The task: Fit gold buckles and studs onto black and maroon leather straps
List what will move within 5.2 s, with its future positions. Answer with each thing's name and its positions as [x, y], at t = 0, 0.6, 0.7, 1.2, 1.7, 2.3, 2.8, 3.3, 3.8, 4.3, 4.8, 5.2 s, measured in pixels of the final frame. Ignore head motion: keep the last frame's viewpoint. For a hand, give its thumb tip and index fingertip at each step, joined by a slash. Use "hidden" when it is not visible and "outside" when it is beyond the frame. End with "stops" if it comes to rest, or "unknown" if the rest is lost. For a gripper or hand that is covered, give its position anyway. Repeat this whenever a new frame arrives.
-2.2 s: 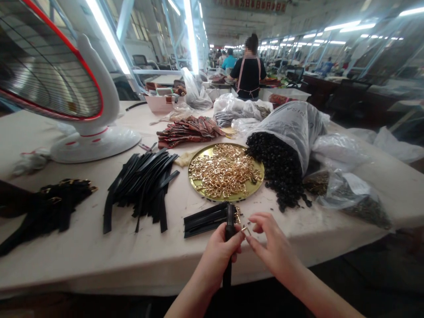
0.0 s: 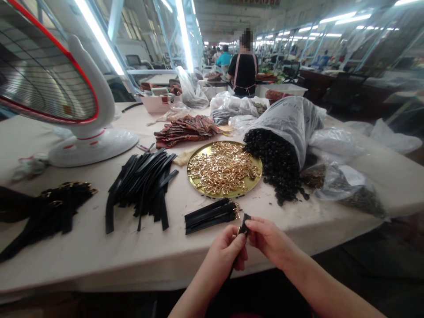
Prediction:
black leather strap: [237, 246] [247, 243] [247, 243] [248, 246] [251, 240] [264, 254] [260, 253] [262, 234] [265, 236] [264, 235] [260, 233] [259, 233]
gold buckle: [239, 233] [248, 237] [248, 237] [251, 234] [255, 230] [267, 233] [263, 228] [262, 229] [265, 238] [264, 237] [258, 233] [257, 232]
left hand: [247, 234]/[245, 242] [252, 239]/[251, 248] [253, 239]/[251, 247] [252, 233]/[254, 243] [255, 229]/[257, 238] [267, 231]/[272, 237] [265, 227]/[269, 234] [265, 231]/[265, 240] [268, 241]/[272, 248] [265, 241]/[266, 250] [262, 239]/[264, 248] [260, 237]/[261, 251]
right hand: [246, 223]/[250, 231] [250, 233]/[250, 235] [249, 234]/[252, 235] [256, 220]/[260, 231] [258, 216]/[263, 227] [266, 210]/[273, 224] [265, 217]/[269, 225] [268, 224]/[270, 228] [267, 232]/[266, 234] [266, 233]/[265, 237] [263, 225]/[264, 235] [261, 235]/[263, 236]

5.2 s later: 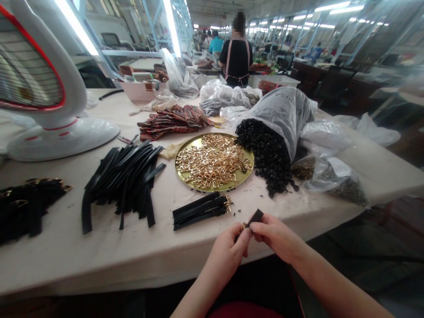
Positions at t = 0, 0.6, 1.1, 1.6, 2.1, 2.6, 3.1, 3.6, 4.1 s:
black leather strap: [249, 227] [252, 234] [241, 242] [238, 240] [237, 263] [245, 234] [237, 221] [241, 211] [235, 213]
left hand: [250, 230]/[250, 244] [249, 234]/[250, 245] [244, 229]/[245, 236] [245, 227]/[249, 232] [248, 232]/[253, 235] [247, 236]/[244, 245] [243, 222]/[241, 228] [246, 210]/[242, 217] [237, 214]/[235, 220]
right hand: [251, 228]/[253, 229] [257, 233]/[254, 231] [248, 247]/[240, 233] [249, 242]/[240, 229] [251, 246]/[240, 238] [251, 237]/[249, 235] [261, 206]/[258, 206] [263, 185]/[263, 187] [249, 204]/[244, 198]

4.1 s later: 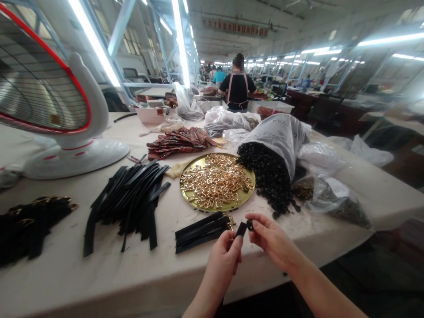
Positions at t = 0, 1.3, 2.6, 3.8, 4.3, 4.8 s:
black leather strap: [239, 234] [239, 242] [238, 250] [241, 263] [242, 266] [243, 270]
gold buckle: hidden hidden hidden [246, 250] [259, 253] [258, 256]
small black keeper loop: [250, 225] [247, 232] [244, 244] [240, 260] [244, 265] [244, 268]
left hand: [242, 236]/[240, 242] [243, 244]/[243, 248] [240, 251]/[240, 259] [243, 255]/[237, 244] [246, 277]/[243, 261] [245, 274]/[241, 273]
right hand: [254, 224]/[248, 218] [252, 228]/[250, 232] [244, 243]/[245, 247] [248, 263]/[246, 256] [249, 258]/[251, 252] [248, 264]/[247, 262]

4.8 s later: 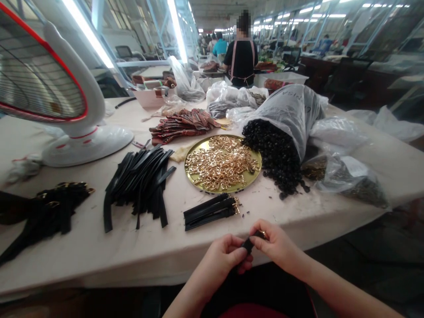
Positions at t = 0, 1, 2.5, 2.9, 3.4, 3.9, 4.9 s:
black leather strap: [247, 246] [253, 254] [235, 236] [227, 252] [223, 240] [223, 270] [242, 251]
gold buckle: [262, 234] hidden [260, 227] [261, 234] [263, 235] [260, 241] [270, 246]
small black keeper loop: [248, 245] [253, 253] [247, 234] [247, 240] [244, 238] [244, 251] [250, 250]
left hand: [249, 250]/[245, 248] [257, 261]/[253, 254] [245, 237]/[248, 240] [251, 246]/[248, 245] [245, 244]/[246, 245] [244, 246]/[242, 253] [241, 257]/[246, 251]
right hand: [252, 241]/[251, 239] [260, 251]/[257, 254] [251, 229]/[251, 230] [250, 237]/[250, 237] [251, 231]/[251, 231] [249, 246]/[249, 246] [256, 246]/[255, 246]

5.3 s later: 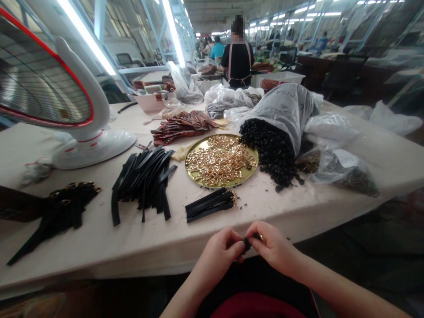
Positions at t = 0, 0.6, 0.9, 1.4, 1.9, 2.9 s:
black leather strap: [244, 245] [241, 237] [240, 233] [245, 237] [246, 242] [244, 238]
gold buckle: [260, 238] [255, 230] [251, 226] [259, 228] [257, 234] hidden
small black keeper loop: [246, 244] [244, 236] [243, 232] [248, 236] [248, 242] [245, 238]
left hand: [244, 243]/[241, 247] [244, 243]/[244, 241] [245, 239]/[247, 235] [249, 244]/[246, 236] [245, 246]/[243, 243] [246, 240]/[246, 245]
right hand: [251, 240]/[248, 239] [250, 235]/[248, 235] [248, 231]/[246, 232] [250, 231]/[251, 235] [253, 239]/[244, 231] [247, 232]/[242, 233]

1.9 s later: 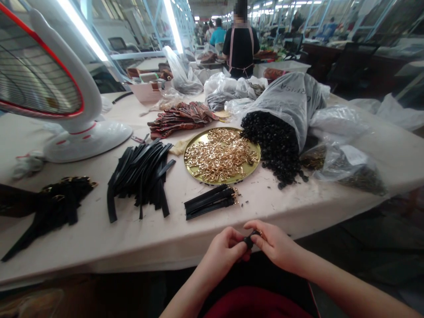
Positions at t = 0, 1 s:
right hand: [254, 238]/[245, 231] [248, 232]/[243, 231]

